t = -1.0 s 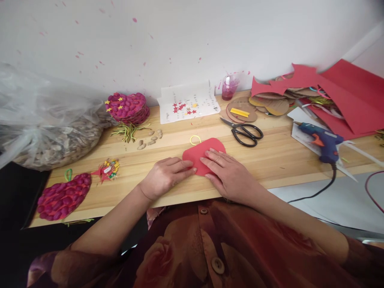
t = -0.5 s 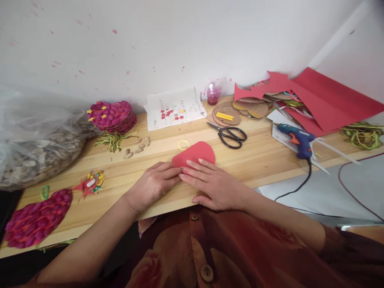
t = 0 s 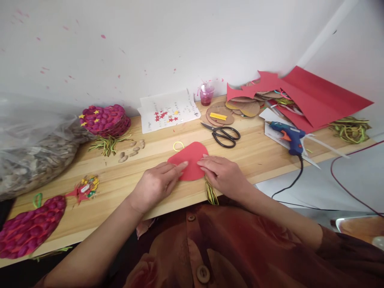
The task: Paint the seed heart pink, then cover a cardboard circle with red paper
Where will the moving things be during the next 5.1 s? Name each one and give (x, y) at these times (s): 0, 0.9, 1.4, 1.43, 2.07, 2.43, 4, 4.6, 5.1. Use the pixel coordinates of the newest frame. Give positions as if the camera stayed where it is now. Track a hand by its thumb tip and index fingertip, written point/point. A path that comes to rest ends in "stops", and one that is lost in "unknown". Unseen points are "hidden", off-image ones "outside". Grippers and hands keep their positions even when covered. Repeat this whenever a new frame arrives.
left hand: (179, 176)/(188, 166) (191, 174)/(191, 165) (191, 174)/(191, 166) (191, 174)/(192, 166) (182, 173)/(192, 151) (180, 173)/(191, 160) stops
right hand: (204, 169)/(196, 166) (211, 171)/(208, 153) (212, 161)/(210, 147) (211, 160)/(209, 146) (199, 163)/(197, 147) (242, 148)/(239, 151) (282, 137)/(301, 149) (287, 144)/(297, 146) (290, 141)/(293, 140)

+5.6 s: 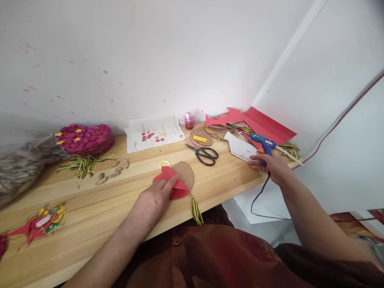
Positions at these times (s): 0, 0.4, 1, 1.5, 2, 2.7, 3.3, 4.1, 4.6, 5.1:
blue hot glue gun: (264, 143) (228, 159) (191, 163) (190, 163) (188, 165) (186, 166) (186, 166) (188, 169) (190, 171) (187, 169)
long white glue stick: (289, 155) (266, 158) (225, 151) (222, 148) (221, 149) (217, 150) (216, 150) (219, 150) (218, 147) (209, 140)
left hand: (166, 190)/(175, 179) (166, 191)/(176, 179) (165, 191)/(175, 181) (166, 191)/(173, 185) (164, 191)/(169, 189) (164, 191)/(166, 193) stops
right hand: (255, 154)/(258, 153) (228, 168)/(225, 167) (192, 173)/(201, 176) (191, 173)/(200, 176) (190, 174)/(199, 177) (187, 176)/(197, 177) (186, 176)/(195, 178) (189, 178)/(198, 179) (191, 180)/(201, 180) (187, 178)/(201, 181)

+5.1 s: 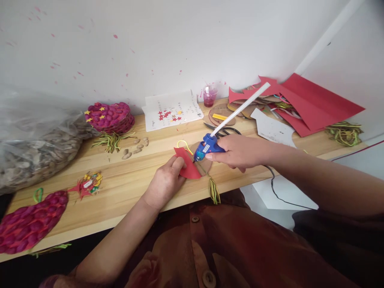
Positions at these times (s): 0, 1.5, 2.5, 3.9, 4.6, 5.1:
blue hot glue gun: (208, 147) (213, 142) (206, 144) (208, 148) (216, 158) (218, 159)
long white glue stick: (241, 109) (259, 113) (245, 118) (242, 111) (255, 115) (266, 115)
right hand: (207, 158)/(222, 162) (206, 153)/(218, 155) (201, 155)/(218, 159) (207, 158)/(225, 160) (214, 168)/(234, 170) (217, 169)/(237, 172)

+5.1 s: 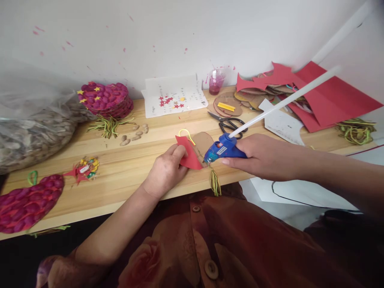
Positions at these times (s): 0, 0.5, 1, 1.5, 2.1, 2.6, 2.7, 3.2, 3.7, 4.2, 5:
red paper circle: (188, 154) (189, 153) (190, 151) (198, 148) (199, 150) (199, 149) (198, 149) (198, 149) (199, 149) (196, 146) (197, 145)
blue hot glue gun: (223, 150) (223, 154) (253, 128) (256, 128) (258, 128) (259, 127) (259, 127) (257, 128) (245, 133) (241, 132) (239, 131)
long white glue stick: (284, 102) (280, 107) (318, 114) (302, 137) (310, 139) (313, 141) (310, 140) (307, 142) (299, 152) (287, 152) (283, 148)
left hand: (185, 161)/(185, 161) (186, 162)/(186, 159) (188, 161)/(191, 143) (192, 161)/(194, 149) (189, 162)/(198, 153) (196, 168)/(201, 154) (197, 168)/(201, 154) (201, 169)/(202, 152) (201, 169)/(203, 152) (198, 165)/(200, 151) (197, 156)/(195, 142)
right hand: (222, 160)/(243, 165) (222, 164)/(242, 169) (248, 135)/(244, 145) (255, 133)/(248, 139) (256, 132)/(248, 138) (256, 132)/(248, 137) (255, 132)/(247, 136) (252, 134)/(246, 136) (234, 137)/(231, 139) stops

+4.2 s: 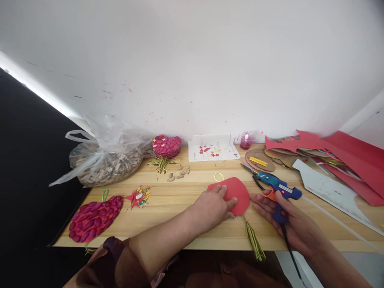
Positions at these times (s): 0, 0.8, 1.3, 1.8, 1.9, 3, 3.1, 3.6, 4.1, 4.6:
blue hot glue gun: (278, 189) (277, 188) (284, 191) (274, 181) (270, 181) (264, 182) (264, 182) (310, 175) (271, 176) (275, 179)
long white glue stick: (341, 222) (333, 217) (338, 221) (316, 205) (314, 205) (296, 194) (294, 193) outside (306, 219) (312, 229)
left hand: (235, 216)/(236, 200) (233, 205)/(230, 190) (236, 211)/(235, 195) (236, 211)/(235, 196) (237, 211)/(235, 196) (240, 209)/(235, 194) (239, 209)/(234, 194) (236, 211)/(235, 196) stops
right hand: (271, 192)/(265, 193) (271, 195)/(267, 195) (275, 193)/(270, 195) (267, 184)/(261, 186) (264, 185)/(259, 187) unknown

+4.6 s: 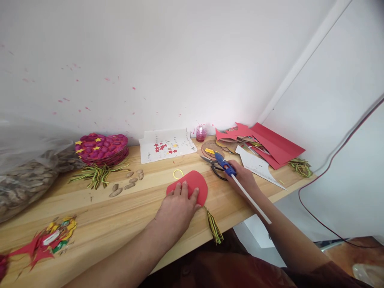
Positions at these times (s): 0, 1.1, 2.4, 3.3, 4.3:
blue hot glue gun: (225, 165) (240, 151) (219, 169) stops
black scissors: (214, 165) (223, 154) (217, 153) stops
long white glue stick: (251, 198) (271, 172) (245, 179) stops
right hand: (226, 171)/(225, 167) (231, 157)/(234, 155) (216, 175)/(213, 176) (213, 178)/(213, 178) (213, 178)/(212, 177)

